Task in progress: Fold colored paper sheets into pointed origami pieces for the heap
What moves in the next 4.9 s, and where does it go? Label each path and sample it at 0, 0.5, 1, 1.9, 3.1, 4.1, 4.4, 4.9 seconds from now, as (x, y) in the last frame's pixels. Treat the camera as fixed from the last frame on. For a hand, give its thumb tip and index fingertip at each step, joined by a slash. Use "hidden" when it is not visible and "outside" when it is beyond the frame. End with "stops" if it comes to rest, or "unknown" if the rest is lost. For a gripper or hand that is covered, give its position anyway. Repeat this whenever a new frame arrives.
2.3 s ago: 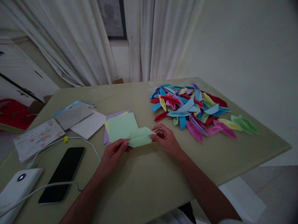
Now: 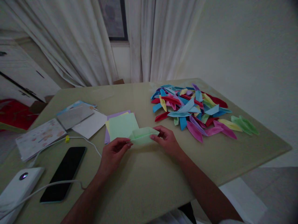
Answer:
left hand: (132, 144)/(129, 142) (131, 143)/(130, 140) (132, 144)/(131, 142) (138, 152)/(141, 149) (129, 145)/(131, 138) (128, 143)/(131, 144) (129, 145)/(131, 146) (130, 144)/(131, 140)
right hand: (150, 136)/(151, 132) (151, 135)/(151, 132) (151, 135)/(150, 132) (138, 158)/(138, 137) (153, 134)/(151, 133) (151, 137)/(149, 139) (150, 137)/(149, 141) (148, 139)/(149, 141)

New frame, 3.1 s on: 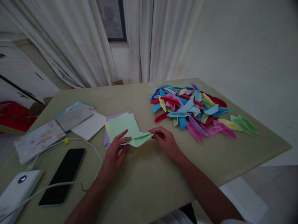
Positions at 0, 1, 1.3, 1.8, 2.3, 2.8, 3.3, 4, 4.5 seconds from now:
left hand: (129, 146)/(131, 139) (128, 144)/(131, 145) (129, 146)/(131, 147) (130, 145)/(131, 141) (129, 144)/(130, 141) (129, 144)/(131, 141) (130, 145)/(133, 142) (131, 147)/(133, 140) (131, 150)/(132, 145)
right hand: (153, 135)/(151, 134) (150, 138)/(149, 139) (149, 138)/(149, 141) (148, 140)/(149, 141) (149, 140)/(144, 141) (146, 144)/(142, 141) (146, 141)/(145, 141) (146, 145)/(143, 140) (148, 144)/(147, 144)

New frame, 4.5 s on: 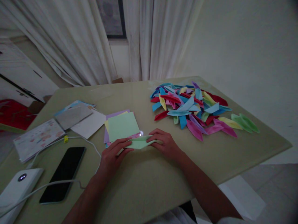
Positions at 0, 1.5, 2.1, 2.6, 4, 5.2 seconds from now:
light green origami piece: (139, 143) (141, 149) (141, 151) (141, 149) (141, 146) (142, 144)
left hand: (131, 148)/(131, 144) (138, 154)/(138, 154) (135, 152)/(132, 160) (131, 147)/(132, 152) (134, 155)/(140, 148) (135, 153)/(138, 150)
right hand: (148, 143)/(147, 143) (146, 144)/(148, 147) (148, 146)/(150, 150) (148, 142)/(152, 148) (142, 154)/(139, 151) (142, 153)/(140, 151)

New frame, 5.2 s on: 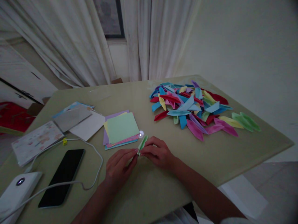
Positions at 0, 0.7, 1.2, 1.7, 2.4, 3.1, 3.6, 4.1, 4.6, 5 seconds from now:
light green origami piece: (142, 146) (139, 145) (144, 146) (162, 115) (199, 95) stops
light green paper sheet: (122, 128) (122, 128) (122, 128) (122, 128) (123, 130) (133, 132) (134, 134) (140, 157) (137, 166) (137, 167)
left hand: (135, 155)/(138, 152) (128, 148)/(130, 146) (134, 150)/(134, 147) (129, 144)/(131, 136) (124, 140)/(126, 140) (125, 142)/(125, 135) (124, 142)/(124, 146) (134, 149)/(138, 149) (133, 148)/(132, 146) (132, 148)/(132, 141)
right hand: (141, 155)/(140, 153) (146, 147)/(147, 145) (152, 142)/(155, 141) (173, 118)/(171, 118) (148, 125)/(147, 122) (146, 135)/(147, 132) (146, 137)/(144, 132) (143, 140)/(146, 135) (138, 148)/(139, 138) (137, 149)/(138, 139)

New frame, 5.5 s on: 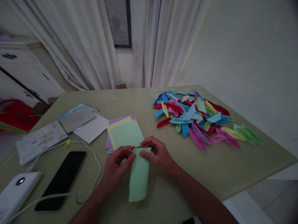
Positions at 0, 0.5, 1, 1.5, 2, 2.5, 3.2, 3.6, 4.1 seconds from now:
light green paper sheet: (139, 174) (140, 172) (140, 172) (140, 172) (139, 167) (141, 180) (128, 155) (133, 154) (141, 156)
left hand: (134, 154)/(134, 149) (134, 155)/(134, 148) (134, 154)/(134, 147) (134, 154)/(133, 149) (132, 152)/(130, 146) (135, 155)/(135, 144) (115, 140)/(113, 142) (117, 141)/(122, 144) (123, 146)/(128, 146)
right hand: (140, 155)/(141, 145) (140, 154)/(141, 144) (140, 154)/(141, 143) (140, 154)/(141, 144) (140, 151)/(138, 143) (138, 154)/(140, 161) (148, 141)/(147, 144) (143, 147)/(144, 149) (148, 139)/(147, 139)

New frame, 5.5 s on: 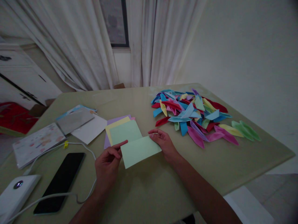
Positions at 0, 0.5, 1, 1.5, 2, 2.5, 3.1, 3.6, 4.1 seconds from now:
light green paper sheet: (140, 151) (138, 147) (133, 135) (136, 138) (138, 140) (134, 137) stops
left hand: (123, 149)/(118, 159) (125, 147)/(121, 138) (124, 144)/(115, 133) (134, 156)/(131, 144) (129, 150)/(130, 155) (125, 147)/(125, 143) (125, 146)/(123, 140) (126, 147)/(120, 136) (127, 147)/(119, 135)
right hand: (149, 135)/(149, 134) (152, 131)/(151, 131) (152, 137)/(147, 134) (150, 143)/(148, 135) (147, 148)/(147, 146) (148, 144)/(144, 144) (147, 138)/(151, 142) (147, 138)/(154, 138) (148, 138)/(156, 133)

